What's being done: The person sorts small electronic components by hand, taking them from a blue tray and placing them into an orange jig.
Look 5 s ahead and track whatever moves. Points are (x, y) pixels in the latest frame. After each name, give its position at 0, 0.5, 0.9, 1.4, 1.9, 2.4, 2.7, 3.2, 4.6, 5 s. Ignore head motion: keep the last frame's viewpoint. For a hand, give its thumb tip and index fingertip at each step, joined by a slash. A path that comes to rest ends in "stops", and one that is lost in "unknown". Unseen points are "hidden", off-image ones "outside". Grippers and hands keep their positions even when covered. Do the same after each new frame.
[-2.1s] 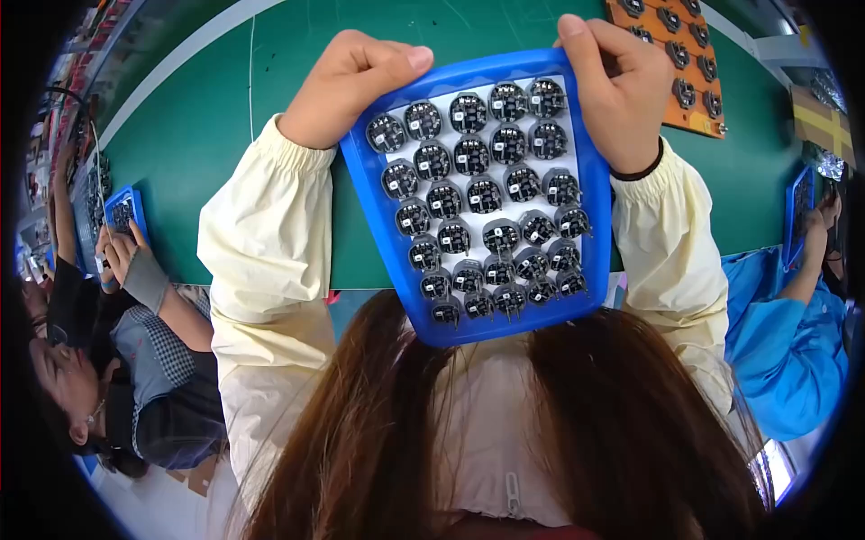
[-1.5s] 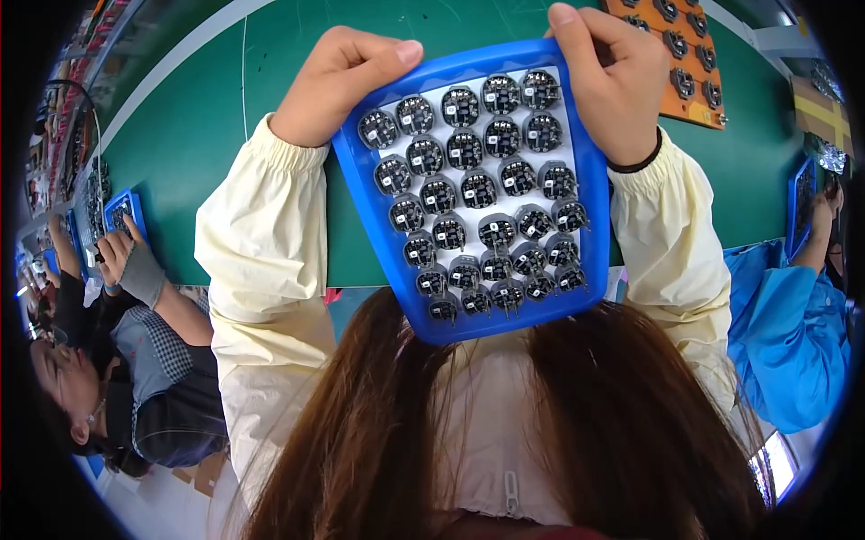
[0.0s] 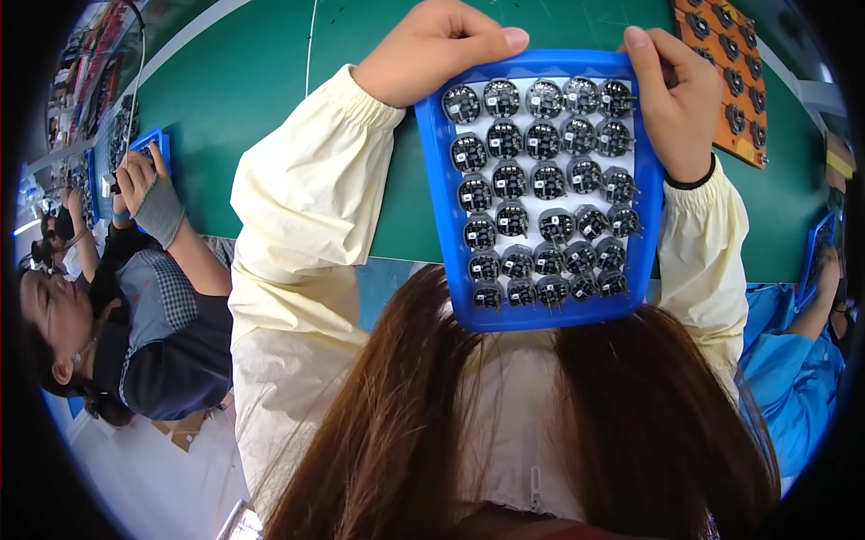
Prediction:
left hand: (520, 43)/(493, 82) (511, 45)/(496, 76) (509, 42)/(499, 77) (510, 47)/(469, 74) (507, 44)/(472, 74) (503, 44)/(472, 73) (499, 43)/(476, 71) (511, 38)/(482, 73) (512, 31)/(478, 65) (519, 35)/(477, 67)

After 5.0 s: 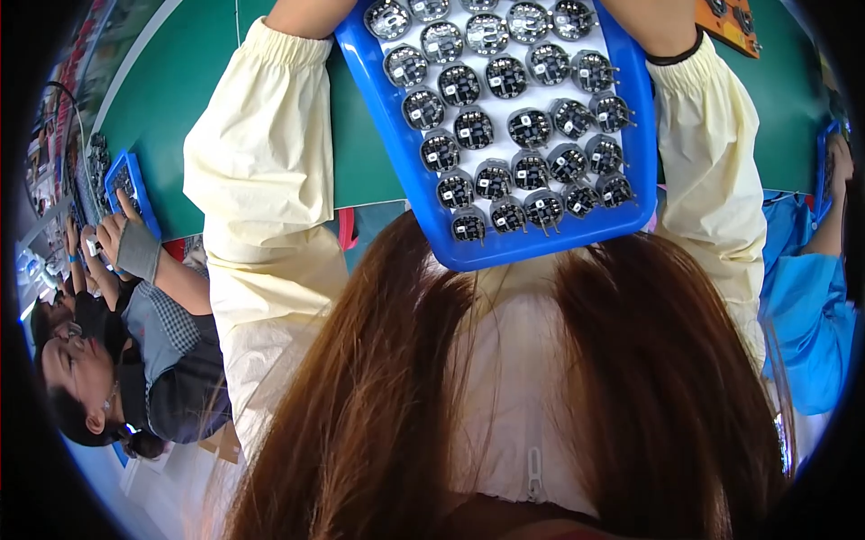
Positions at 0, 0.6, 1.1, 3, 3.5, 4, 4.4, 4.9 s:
blue tray of round components: (506, 90) (492, 87) (485, 85) (456, 84) (448, 87) (454, 83) (445, 89) (458, 84)

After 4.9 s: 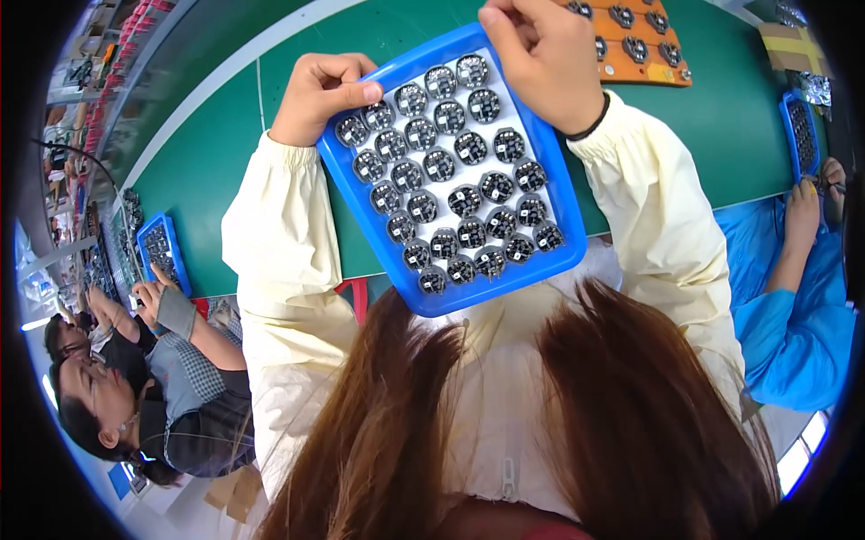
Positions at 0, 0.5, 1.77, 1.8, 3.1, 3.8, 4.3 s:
blue tray of round components: (447, 167) (442, 160) (388, 90) (392, 89) (363, 190) stops
orange jig with twelve components: (622, 19) (622, 19) (622, 19) (622, 19) (783, 284) (768, 244) (761, 302)
left hand: (379, 94)/(340, 108) (364, 91)/(343, 113) (394, 24)/(396, 10) (406, 19)/(408, 6) (587, 250)/(599, 216) (739, 293)/(710, 244) (703, 363)/(702, 288)
right hand: (487, 17)/(493, 21) (592, 110)/(585, 99) (725, 270)/(722, 265) (724, 274)/(721, 270) (804, 243)/(806, 239) (793, 160)/(778, 155) (802, 169)/(772, 173)

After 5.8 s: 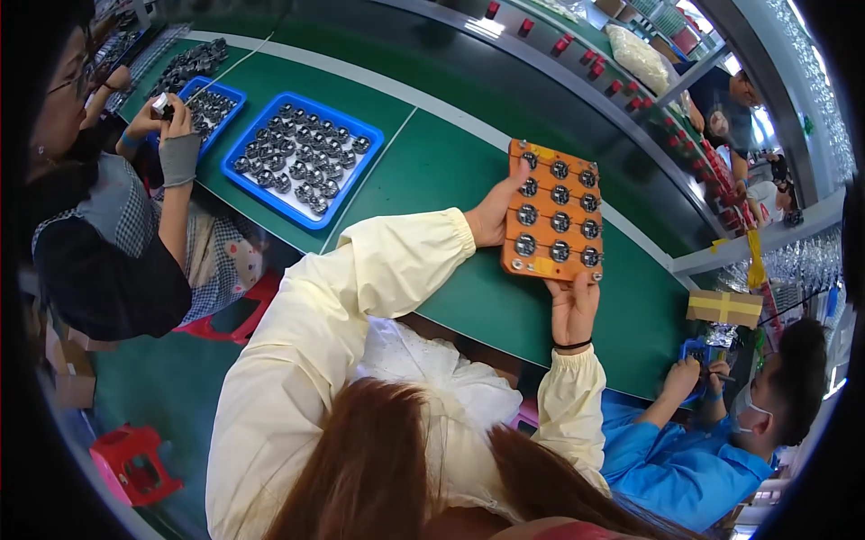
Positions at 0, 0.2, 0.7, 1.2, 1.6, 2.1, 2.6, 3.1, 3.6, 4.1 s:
orange jig with twelve components: (554, 212) (542, 206) (541, 218) (538, 234) (537, 241) (538, 243) (539, 242) (540, 245) stops
left hand: (524, 155)/(562, 176) (512, 148)/(551, 169) (521, 163)/(553, 185) (512, 158)/(548, 185) (516, 161)/(550, 190) (516, 159)/(550, 187) (521, 156)/(558, 179) (520, 154)/(561, 177) (510, 150)/(558, 178) (511, 154)/(564, 179)
right hand: (594, 273)/(590, 248) (586, 275)/(569, 249) (604, 212)/(570, 197) (594, 214)/(567, 203) (591, 223)/(571, 211) (596, 228)/(581, 216) (592, 234)/(586, 218) (593, 228)/(580, 216) (596, 226)/(581, 212) (607, 236)/(593, 223)

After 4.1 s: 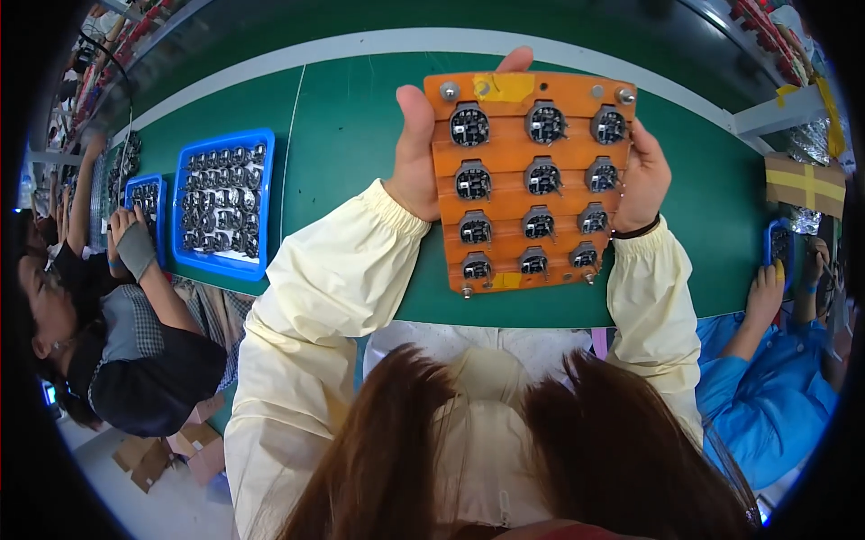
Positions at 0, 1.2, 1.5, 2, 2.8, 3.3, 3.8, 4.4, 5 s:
right hand: (634, 125)/(604, 113) (639, 123)/(603, 108) (634, 126)/(604, 102) (631, 129)/(608, 100) (631, 115)/(591, 102) (634, 112)/(597, 100) (627, 109)/(588, 99) (629, 112)/(586, 103) (631, 115)/(589, 102)

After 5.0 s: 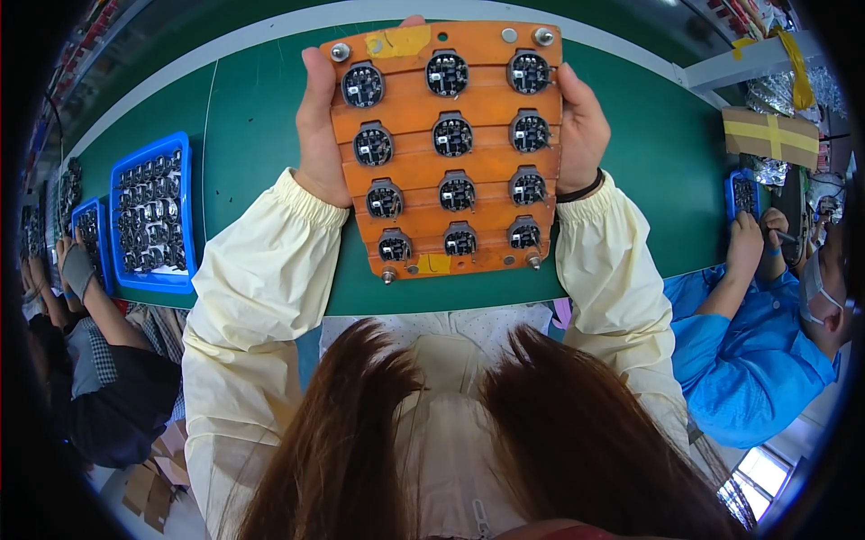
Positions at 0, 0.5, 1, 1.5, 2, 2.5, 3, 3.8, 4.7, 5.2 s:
orange jig with twelve components: (447, 148) (447, 148) (446, 148) (448, 146) (448, 146) (447, 144) (450, 146) (457, 143) (456, 141) (468, 142)
right hand: (567, 65)/(515, 54) (562, 62)/(509, 51) (555, 61)/(506, 55) (560, 61)/(515, 56) (563, 65)/(526, 61) (574, 67)/(531, 53) (573, 72)/(542, 58) (577, 61)/(536, 54) stops

